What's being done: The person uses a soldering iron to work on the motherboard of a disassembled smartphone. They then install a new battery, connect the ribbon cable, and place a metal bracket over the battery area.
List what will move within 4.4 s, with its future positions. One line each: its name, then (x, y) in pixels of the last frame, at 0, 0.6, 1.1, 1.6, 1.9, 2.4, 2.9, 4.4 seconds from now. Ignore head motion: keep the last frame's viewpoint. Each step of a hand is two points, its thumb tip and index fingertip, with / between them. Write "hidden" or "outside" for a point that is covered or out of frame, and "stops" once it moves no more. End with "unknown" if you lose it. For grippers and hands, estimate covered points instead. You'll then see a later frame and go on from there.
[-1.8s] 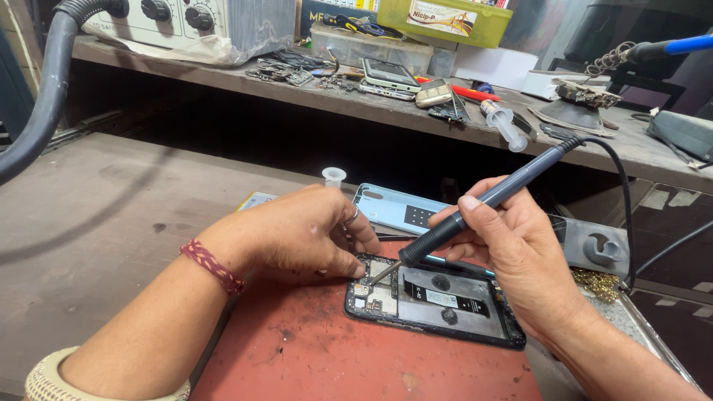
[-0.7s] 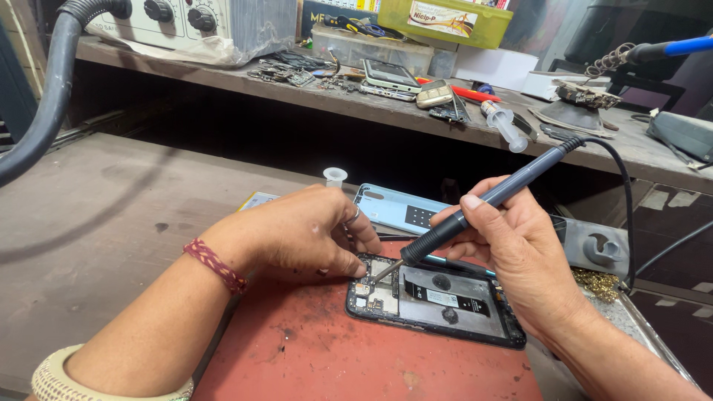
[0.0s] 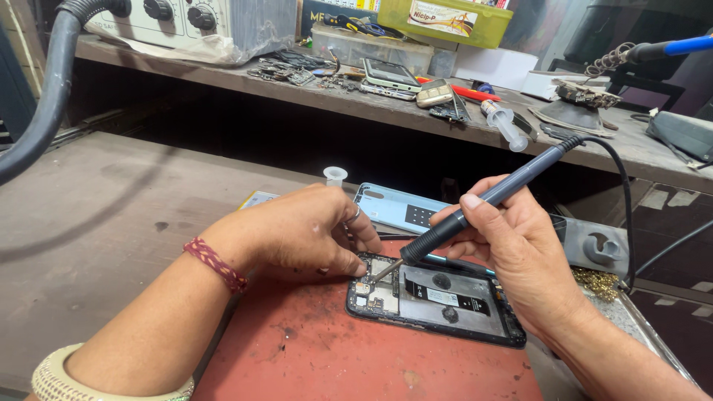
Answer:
right hand: (472, 197)/(469, 197) (468, 198)/(466, 197) (469, 198)/(467, 197) (468, 198)/(463, 199) (467, 200)/(464, 200) (467, 200)/(464, 200) (461, 204)/(458, 204) (459, 205)/(455, 205)

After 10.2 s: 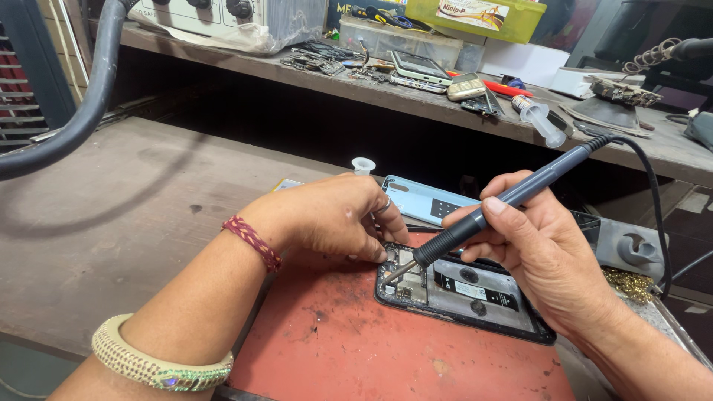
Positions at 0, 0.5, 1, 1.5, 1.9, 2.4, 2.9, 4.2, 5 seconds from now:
grey-blue soldering iron: (504, 202) (505, 201) (503, 202) (504, 204) (515, 200) (513, 205) (512, 206) (522, 204) (523, 205)
left hand: (376, 260)/(400, 249) (377, 262)/(401, 249) (378, 260)/(401, 249) (377, 262)/(401, 251) (384, 262)/(396, 251) (382, 274)/(397, 255) stops
right hand: (495, 198)/(485, 197) (498, 198)/(488, 196) (496, 200)/(486, 198) (498, 199)/(490, 195) (510, 194)/(503, 194) (505, 198)/(499, 197) (504, 198)/(499, 197) (512, 197)/(508, 195) (514, 198)/(510, 195)

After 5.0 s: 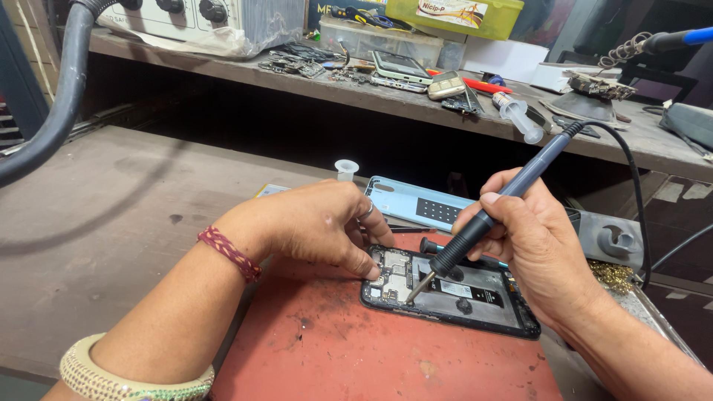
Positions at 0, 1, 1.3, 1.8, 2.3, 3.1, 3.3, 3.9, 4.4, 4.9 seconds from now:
grey-blue soldering iron: (500, 203) (559, 164) (688, 162) outside outside outside outside (712, 255) stops
white phone battery with yellow edges: (272, 190) (272, 190) (272, 190) (272, 190) (272, 190) (272, 190) (272, 190) (272, 190) (272, 190) (299, 204)
left hand: (369, 278)/(384, 256) (367, 233)/(379, 227) (393, 220)/(398, 207) (496, 243)/(495, 225) (504, 245)/(502, 226) (472, 261)/(472, 241) (460, 267)/(452, 246) (408, 260)/(414, 246) (320, 234)/(338, 209) (277, 226)/(322, 196)
right hand: (493, 195)/(489, 192) (533, 155)/(521, 166) (627, 154)/(609, 158) (690, 173)/(712, 164) (690, 169)/outside (612, 238)/(624, 230) (606, 259)/(638, 237) (499, 269)/(489, 257) (408, 257)/(399, 240) (406, 240)/(404, 230)

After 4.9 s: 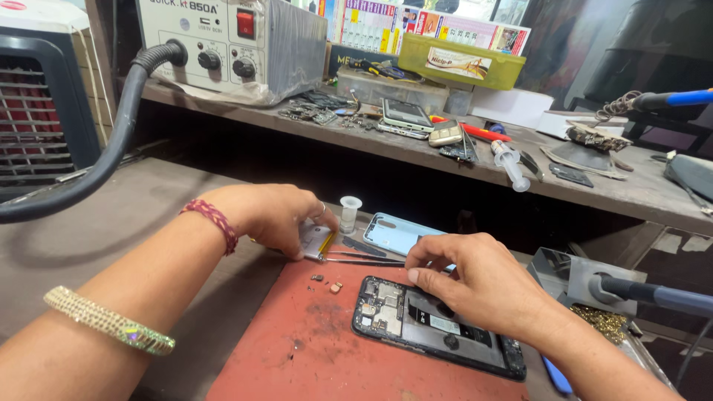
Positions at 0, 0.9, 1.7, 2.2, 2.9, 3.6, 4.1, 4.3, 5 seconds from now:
white phone battery with yellow edges: (312, 238) (307, 228) (447, 238) (465, 301) (460, 314) (460, 304) (458, 297) (454, 285) (461, 267)
left hand: (292, 257)/(335, 230) (312, 215)/(334, 210) (421, 223)/(420, 211) (401, 268)/(419, 263) (413, 274)/(420, 273) (411, 291)/(443, 270) (413, 287)/(437, 271) (411, 269)/(433, 254) (428, 230)/(431, 250)
right hand: (409, 276)/(408, 266) (409, 276)/(411, 266) (458, 221)/(444, 217) (452, 269)/(430, 270) (441, 281)/(440, 281) (442, 273)/(434, 272) (447, 267)/(442, 269) (459, 249)/(449, 270) (466, 243)/(457, 238)

